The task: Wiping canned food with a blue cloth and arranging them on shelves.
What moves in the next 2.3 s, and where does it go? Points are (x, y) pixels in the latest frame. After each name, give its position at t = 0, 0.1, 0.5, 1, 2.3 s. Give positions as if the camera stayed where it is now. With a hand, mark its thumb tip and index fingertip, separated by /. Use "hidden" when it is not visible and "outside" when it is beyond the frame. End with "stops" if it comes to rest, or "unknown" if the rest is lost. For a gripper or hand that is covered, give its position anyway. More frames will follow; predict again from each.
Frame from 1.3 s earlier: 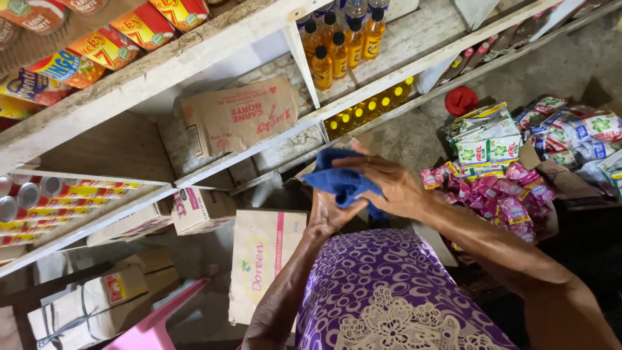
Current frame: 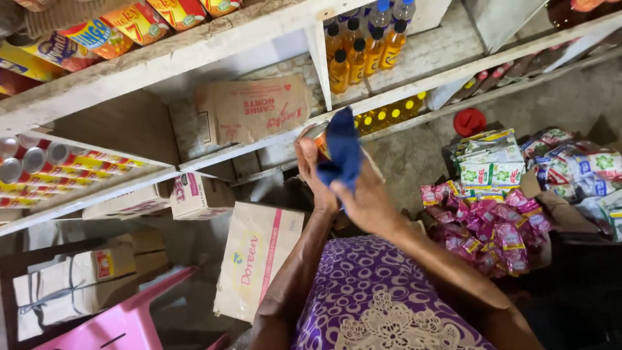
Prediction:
blue cloth: (341, 151) (334, 157) (354, 163) (363, 147) (362, 168)
food can with red and yellow label: (321, 145) (322, 146) (328, 151) (340, 148) (336, 152)
left hand: (312, 151)/(305, 141) (321, 149)/(320, 134) (309, 137)/(324, 118) (314, 137)/(327, 115) (335, 153)/(342, 126)
right hand: (332, 179)/(336, 160) (326, 181)/(335, 138) (348, 142)/(351, 161) (357, 115)/(351, 136) (368, 152)/(364, 160)

